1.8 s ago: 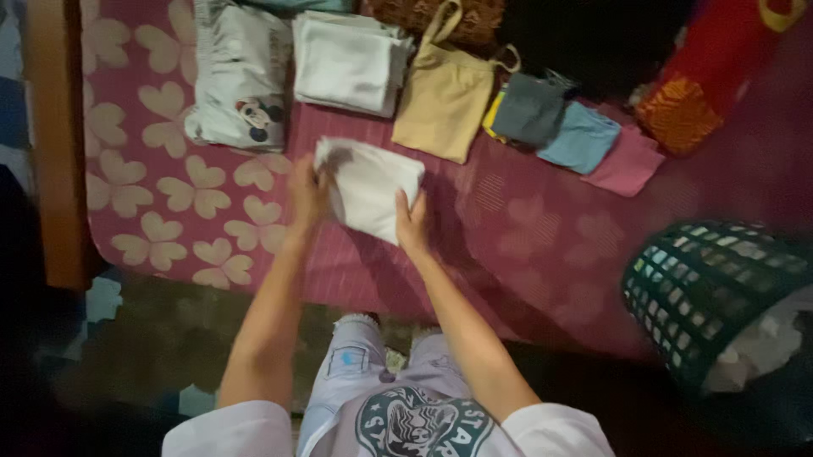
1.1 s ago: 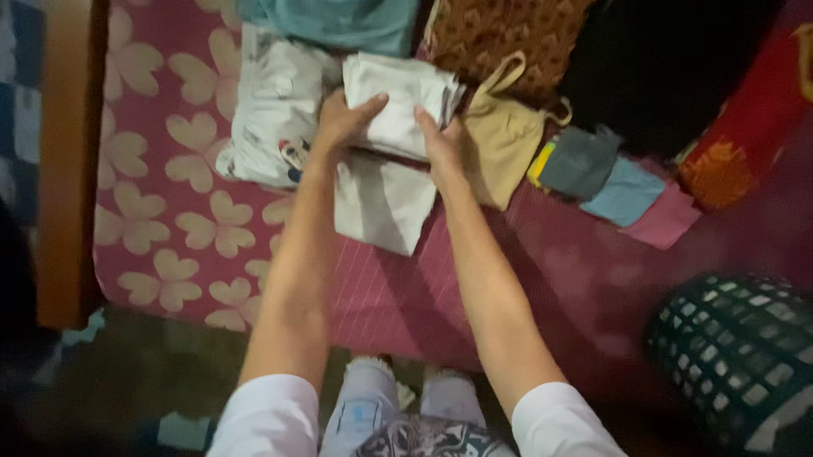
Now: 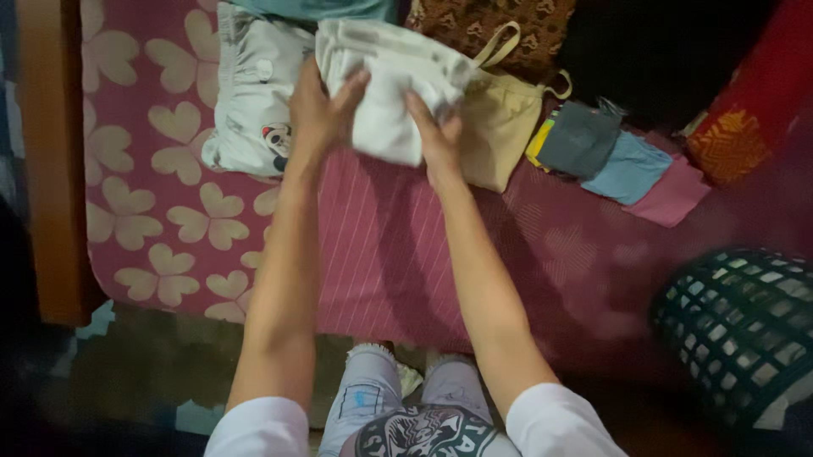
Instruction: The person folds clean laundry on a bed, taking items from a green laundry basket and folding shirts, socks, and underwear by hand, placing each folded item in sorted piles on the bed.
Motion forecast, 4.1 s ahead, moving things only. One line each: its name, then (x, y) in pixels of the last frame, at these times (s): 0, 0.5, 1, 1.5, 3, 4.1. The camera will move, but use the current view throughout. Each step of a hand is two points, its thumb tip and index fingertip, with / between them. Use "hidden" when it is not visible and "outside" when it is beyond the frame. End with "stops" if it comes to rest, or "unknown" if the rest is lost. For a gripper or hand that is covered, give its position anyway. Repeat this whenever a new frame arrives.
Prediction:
stack of folded white clothes: (391, 91) (549, 298) stops
crumpled pale printed garment: hidden hidden (716, 352) (716, 352) outside outside
left hand: (361, 85)/(337, 74) (357, 170)/(332, 155) (574, 374)/(583, 336) (716, 456)/(727, 452) (701, 444)/(692, 446) (711, 446)/(721, 440)
right hand: (412, 103)/(425, 89) (413, 220)/(436, 202) (581, 372)/(586, 362) (689, 388)/(704, 390) (698, 401)/(714, 397) (640, 312)/(648, 309)

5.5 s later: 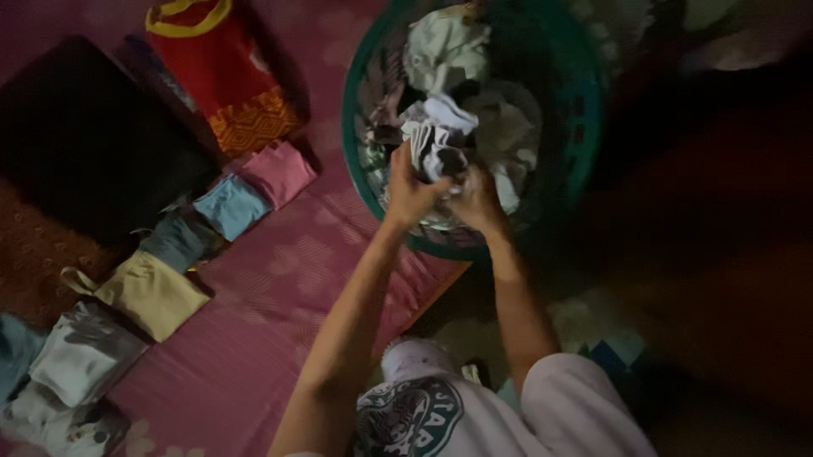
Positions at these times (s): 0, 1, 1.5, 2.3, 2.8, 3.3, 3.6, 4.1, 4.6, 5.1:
white sock with black sole: hidden hidden hidden hidden hidden (422, 64) (283, 275) (345, 227) (321, 251) (168, 384)
bunch of cream and white socks: hidden hidden hidden hidden hidden (385, 155) (287, 369) (339, 294) (329, 298) (329, 298)
left hand: (451, 178)/(420, 134) (455, 166)/(435, 117) (411, 220)/(401, 198) (362, 263)/(355, 247) (362, 278)/(356, 264) (343, 272)/(339, 256) (256, 300)/(265, 260) (328, 296)/(324, 280) (312, 303)/(304, 280) (103, 364)/(113, 346)
right hand: (439, 191)/(447, 159) (521, 110)/(578, 92) (479, 130)/(492, 98) (538, 27)/(540, 40) (422, 139)/(424, 108) (420, 133)/(441, 109) (343, 316)/(333, 304) (360, 242)/(364, 232) (318, 251)/(314, 240) (255, 408)/(217, 383)

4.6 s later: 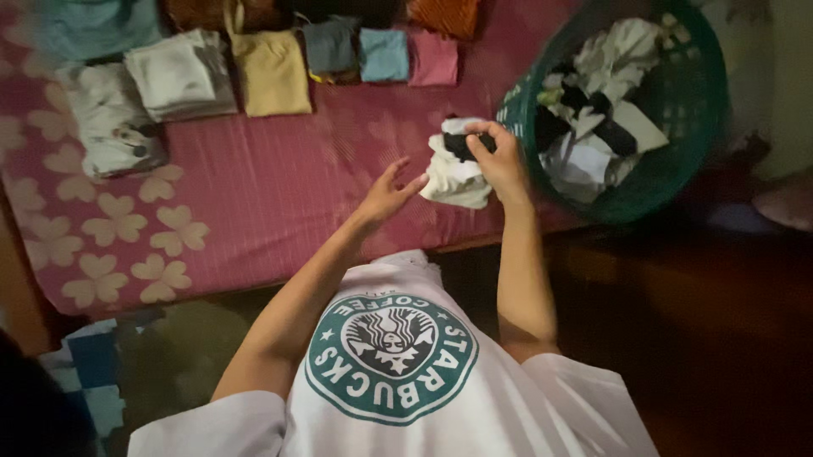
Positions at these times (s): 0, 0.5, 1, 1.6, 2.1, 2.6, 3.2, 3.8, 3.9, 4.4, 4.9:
white sock with black sole: (467, 142) (318, 134) (311, 104) (307, 99) (333, 103) (325, 113) (337, 100) (323, 84) (307, 81) (319, 97) (287, 85)
left hand: (420, 178)/(404, 162) (273, 76)/(280, 71) (334, 139)/(307, 101) (304, 98)/(324, 102) (300, 86)/(314, 87) (304, 96)/(287, 100) (345, 110)/(316, 92) (332, 95)/(296, 66) (292, 72)/(257, 43) (301, 106)/(306, 68) (270, 98)/(291, 73)
right hand: (469, 140)/(469, 130) (385, 202)/(377, 160) (292, 91)/(304, 71) (312, 119)/(321, 103) (335, 106)/(348, 88) (340, 120)/(336, 88) (356, 101)/(367, 57) (344, 69)/(356, 26) (334, 90)/(327, 56) (324, 55)/(315, 48) (329, 65)/(312, 67)

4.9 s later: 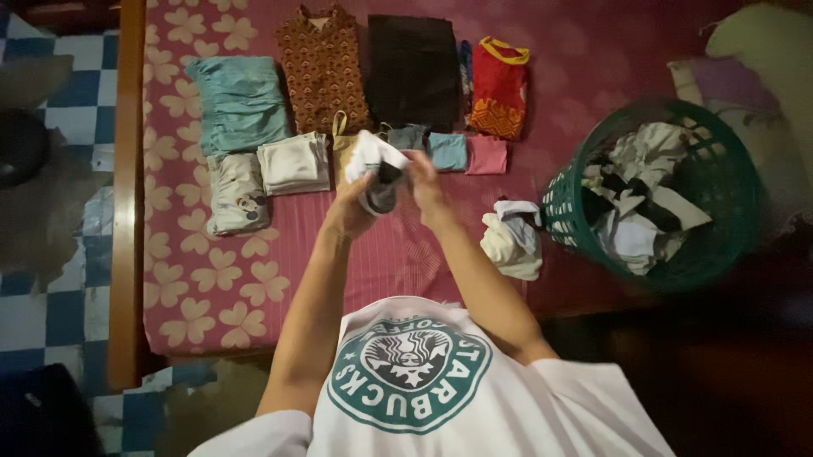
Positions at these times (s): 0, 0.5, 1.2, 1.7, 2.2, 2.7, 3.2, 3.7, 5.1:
white sock with black sole: (377, 168) (398, 162) (333, 190) (386, 179) (357, 188) (397, 170) (378, 177) (375, 166) (394, 179)
left hand: (369, 172)/(382, 160) (364, 168)/(365, 169) (379, 207)/(366, 209) (371, 185)/(376, 186) (388, 180)/(367, 165) (397, 178)/(370, 152) (360, 163)/(343, 146) (384, 166)/(360, 146) (389, 189)/(401, 171)
right hand: (408, 157)/(395, 159) (482, 127)/(457, 129) (368, 198)/(370, 178) (404, 165)/(394, 167) (402, 177)/(411, 162) (414, 161)/(421, 144) (372, 192)/(376, 171) (396, 181)/(398, 149) (404, 158)/(382, 157)

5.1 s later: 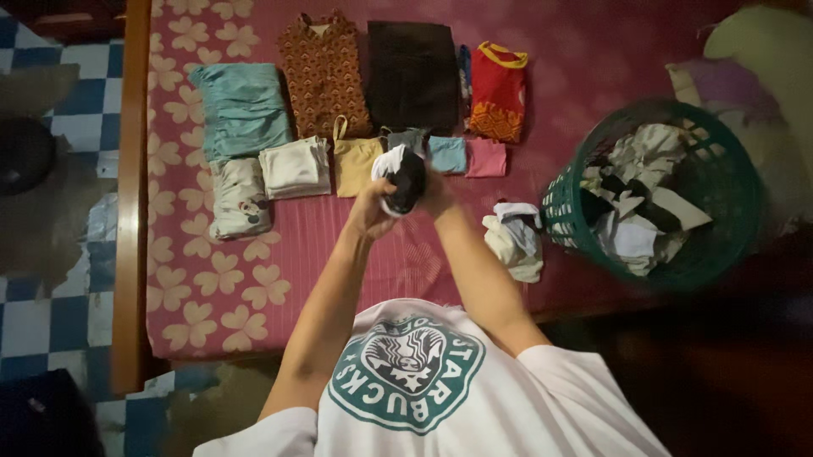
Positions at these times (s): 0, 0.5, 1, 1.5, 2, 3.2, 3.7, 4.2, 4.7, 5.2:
white sock with black sole: (399, 178) (393, 172) (383, 169) (381, 172) (423, 127) (415, 152) (380, 168) (383, 179) (396, 184) (379, 172)
left hand: (394, 187)/(405, 170) (408, 182)/(408, 162) (399, 171)/(397, 161) (396, 174)/(394, 163) (338, 171)/(333, 169) (399, 138)/(397, 127) (347, 115)/(369, 111) (363, 140)/(340, 141) (322, 140)/(326, 139) (277, 146)/(289, 145)
right hand: (409, 157)/(387, 156) (421, 159)/(418, 168) (405, 172)/(407, 175) (408, 156)/(414, 163) (519, 63)/(512, 61) (409, 120)/(410, 117) (407, 192)/(401, 181) (399, 199)/(397, 178) (455, 212)/(459, 204) (488, 160)/(493, 158)

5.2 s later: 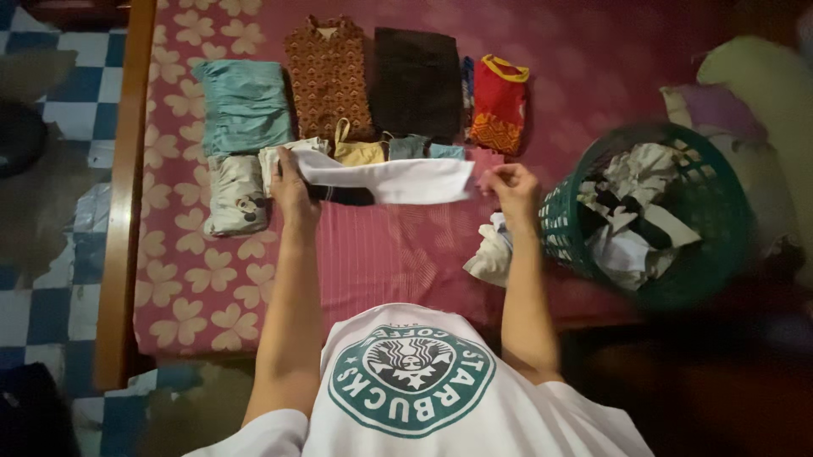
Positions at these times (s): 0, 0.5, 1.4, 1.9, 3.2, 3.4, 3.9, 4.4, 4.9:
white sock with black sole: (379, 180) (391, 178) (393, 197) (391, 211) (442, 187) (460, 192) (473, 166) (444, 171) (485, 177)
left hand: (278, 149)/(291, 149) (369, 161)/(386, 164) (396, 162)/(403, 167) (392, 165)/(397, 162) (417, 221)/(426, 189) (422, 253)/(428, 217) (397, 182)/(406, 174) (328, 160)/(335, 165) (428, 191)/(429, 183)
right hand: (487, 173)/(492, 171) (405, 208)/(389, 203) (415, 171)/(418, 162) (406, 179)/(410, 180) (473, 127)/(469, 116) (507, 123)/(506, 111) (543, 127)/(555, 110) (545, 135)/(558, 113) (485, 161)/(505, 110)

